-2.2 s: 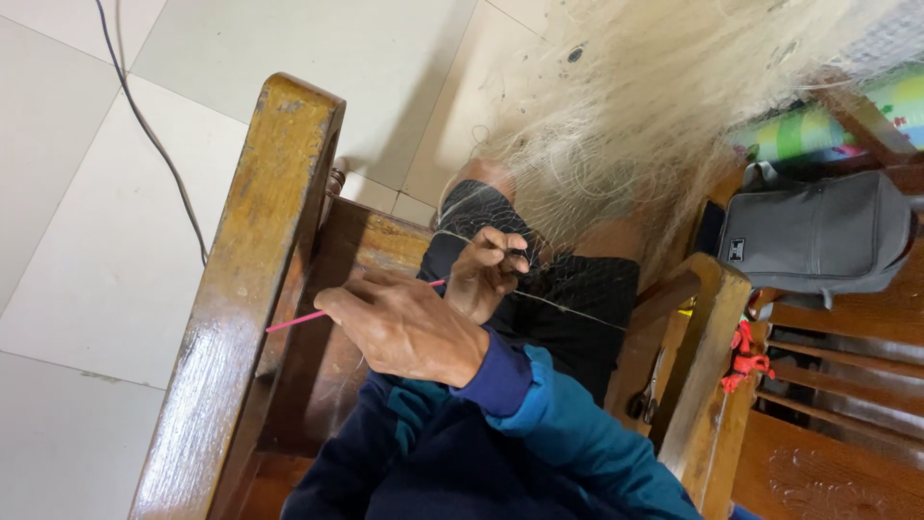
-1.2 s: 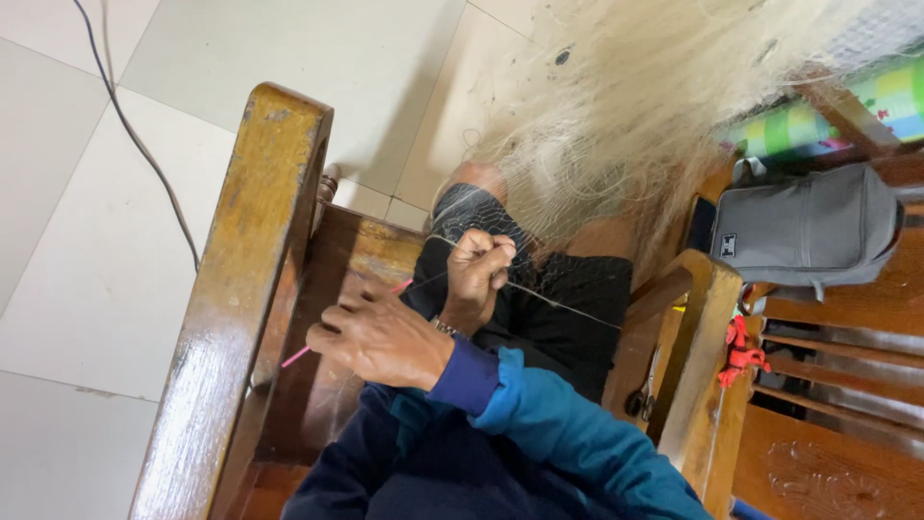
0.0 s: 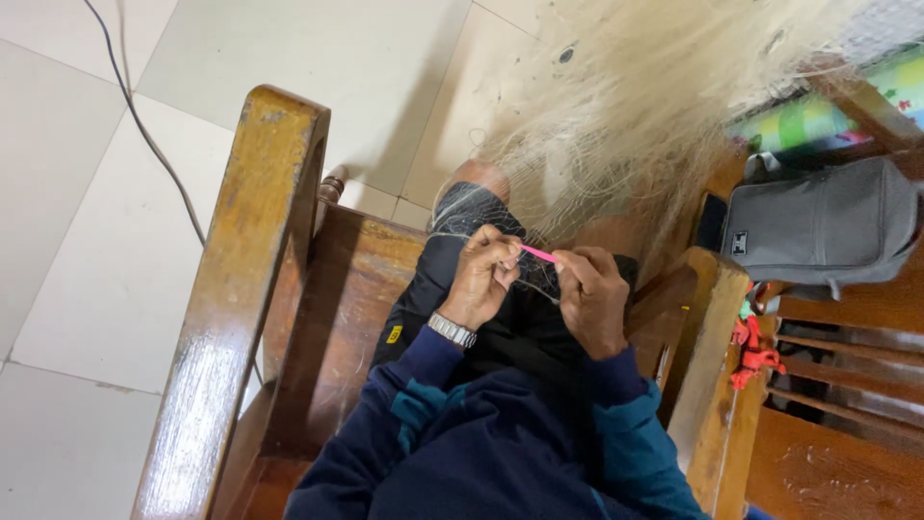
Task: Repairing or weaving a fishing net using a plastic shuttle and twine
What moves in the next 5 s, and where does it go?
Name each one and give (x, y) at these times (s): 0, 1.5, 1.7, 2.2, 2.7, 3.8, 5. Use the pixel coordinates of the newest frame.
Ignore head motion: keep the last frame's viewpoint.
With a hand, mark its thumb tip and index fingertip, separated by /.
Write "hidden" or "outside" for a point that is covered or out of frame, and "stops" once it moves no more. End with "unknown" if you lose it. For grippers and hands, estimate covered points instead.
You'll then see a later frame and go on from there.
pink plastic netting shuttle: (552, 259) (524, 261) (526, 237) (549, 239) (543, 263) (377, 341) (546, 256)
right hand: (561, 262)/(556, 253) (515, 255)/(498, 257) (515, 243)/(512, 246) (568, 236)/(551, 233) (549, 262)/(538, 252) (367, 339)/(369, 343) (555, 253)/(549, 248)

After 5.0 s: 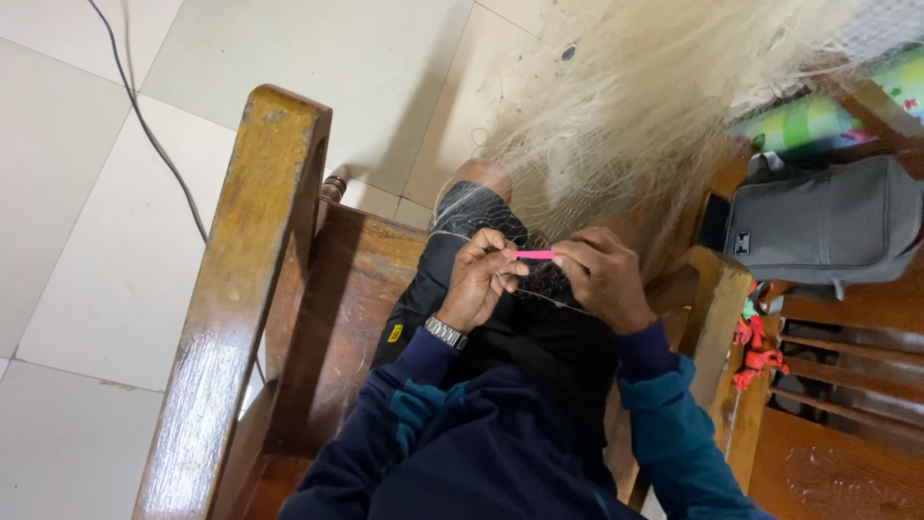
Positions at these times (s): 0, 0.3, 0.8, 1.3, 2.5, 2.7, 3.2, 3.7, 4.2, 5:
pink plastic netting shuttle: (546, 256) (500, 246) (481, 250) (542, 178) (369, 344) (371, 335) (503, 185) (569, 238) (507, 235) (419, 377)
right hand: (555, 253)/(548, 247) (522, 253)/(509, 236) (494, 256)/(493, 246) (551, 169)/(543, 170) (413, 311)/(404, 310) (361, 338)/(363, 347) (507, 225)/(493, 221) (590, 235)/(574, 236) (518, 245)/(509, 228) (426, 378)/(415, 372)

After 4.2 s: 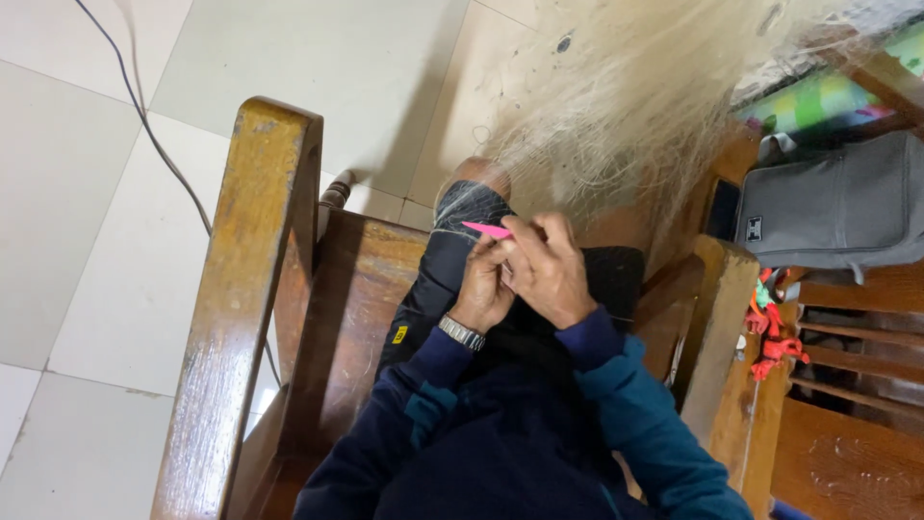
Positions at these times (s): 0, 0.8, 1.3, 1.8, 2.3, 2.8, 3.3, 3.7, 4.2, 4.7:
pink plastic netting shuttle: (501, 233) (415, 377) (562, 314) (551, 299) (586, 287) (689, 270) (678, 257) (696, 276) (522, 321) (526, 307)
translucent white fishing net: (624, 107) (625, 107) (619, 109) (623, 124) (615, 129) (612, 128) (610, 135) (600, 147) (618, 127) (618, 127)
left hand: (516, 243)/(505, 240) (509, 251)/(498, 252) (520, 252)/(494, 249) (523, 249)/(497, 249) (513, 247)/(509, 235) (487, 275)/(490, 265) (478, 298)/(479, 290) (471, 295)/(470, 286) (487, 295)/(492, 279) (520, 328)/(535, 280)
right hand: (513, 241)/(503, 225) (421, 378)/(412, 372) (534, 312)/(540, 277) (536, 283)/(527, 286) (558, 272)/(558, 258) (677, 240)/(665, 227) (705, 259)/(643, 239) (694, 267)/(674, 265) (531, 325)/(522, 317) (544, 317)/(531, 310)

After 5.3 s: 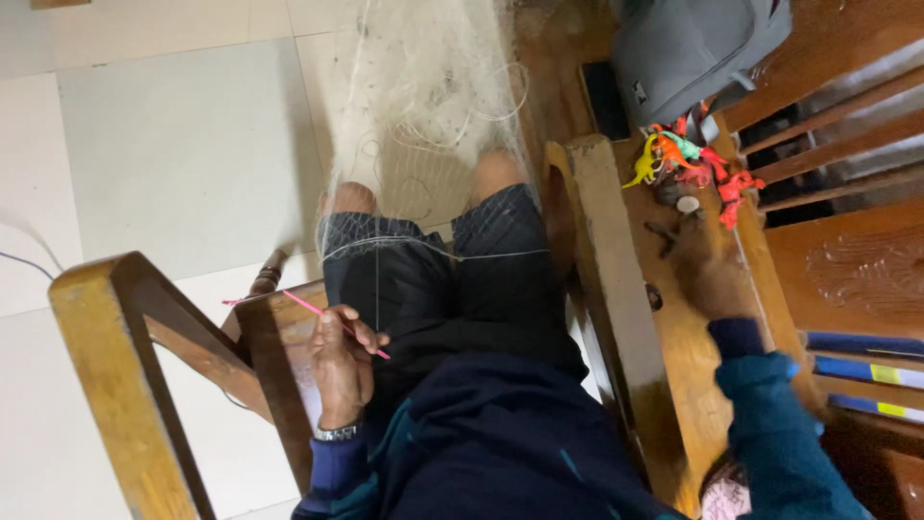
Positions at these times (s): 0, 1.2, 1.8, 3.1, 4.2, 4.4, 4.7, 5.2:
pink plastic netting shuttle: (336, 324) (310, 307) (295, 306) (313, 312) (48, 454) (73, 452) (73, 464) (73, 464)
translucent white fishing net: (430, 98) (430, 98) (430, 98) (412, 83) (406, 100) stops
black-handled scissors: (651, 289) (770, 224) (392, 317) (385, 283) (682, 252) hidden hidden hidden
left hand: (325, 314)/(352, 314) (346, 305)/(350, 305) (336, 307)/(339, 305) (349, 314)/(351, 311) (86, 450)/(92, 437) (93, 445)/(97, 435) (106, 446)/(103, 439) (100, 450)/(106, 443)
right hand: (676, 266)/(673, 256) (775, 276)/(716, 236) (410, 346)/(401, 343) (397, 319)/(393, 302) (678, 269)/(693, 255) (645, 275)/(645, 265) (651, 308)/(653, 288) (662, 303)/(660, 300)

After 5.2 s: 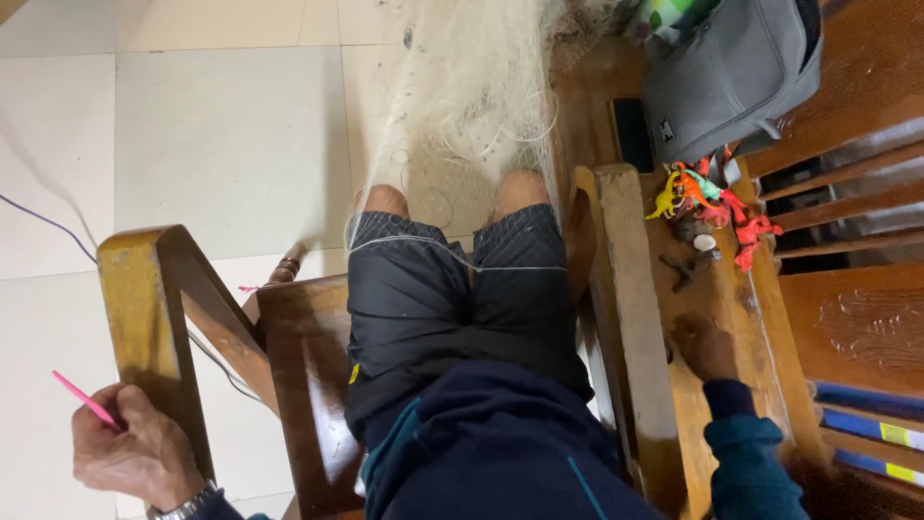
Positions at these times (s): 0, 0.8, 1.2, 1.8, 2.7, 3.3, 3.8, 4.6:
pink plastic netting shuttle: (95, 406) (163, 338) (311, 302) (314, 274) (421, 238) (474, 203) (287, 297) (302, 316)
translucent white fishing net: (465, 104) (465, 104) (455, 107) (447, 110) (498, 77) (548, 85) (474, 104) (463, 109)
left hand: (122, 396)/(127, 391) (196, 336)/(205, 323) (324, 319)/(329, 308) (352, 261)/(339, 263) (449, 239)/(465, 250) (510, 210)/(507, 210) (317, 283)/(318, 285) (333, 310)/(325, 314)
right hand: (677, 327)/(675, 325) (590, 276)/(636, 218) (423, 245)/(418, 226) (489, 331)/(474, 320) (664, 439)/(642, 427) (789, 426)/(790, 421) (722, 272)/(719, 270) (737, 252)/(755, 249)

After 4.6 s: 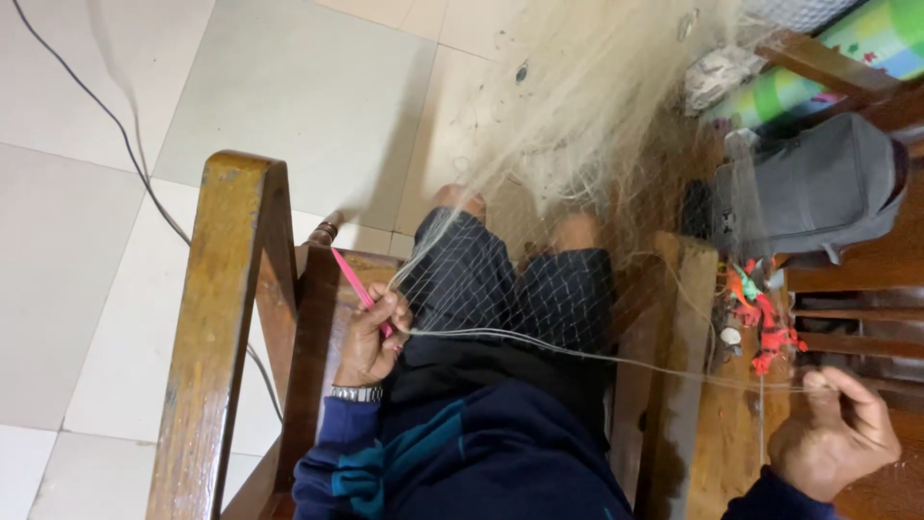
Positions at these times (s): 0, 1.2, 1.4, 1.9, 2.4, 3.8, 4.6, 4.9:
pink plastic netting shuttle: (362, 293) (332, 264) (452, 297) (497, 283) (406, 257) (450, 281) (355, 254) (337, 252)
translucent white fishing net: (585, 152) (595, 145) (596, 136) (595, 151) (596, 153) (580, 145) (584, 152) (591, 152)
left hand: (394, 297)/(384, 298) (390, 285)/(376, 291) (496, 324)/(478, 325) (525, 318)/(510, 303) (442, 270)/(419, 270) (496, 319)/(479, 312) (419, 249)/(404, 256) (391, 244)/(375, 257)
right hand: (808, 367)/(827, 370) (571, 386)/(569, 354) (500, 382)/(507, 340) (572, 424)/(560, 413) (684, 385)/(684, 371) (526, 323)/(537, 312) (664, 328)/(669, 328) (660, 337)/(662, 335)

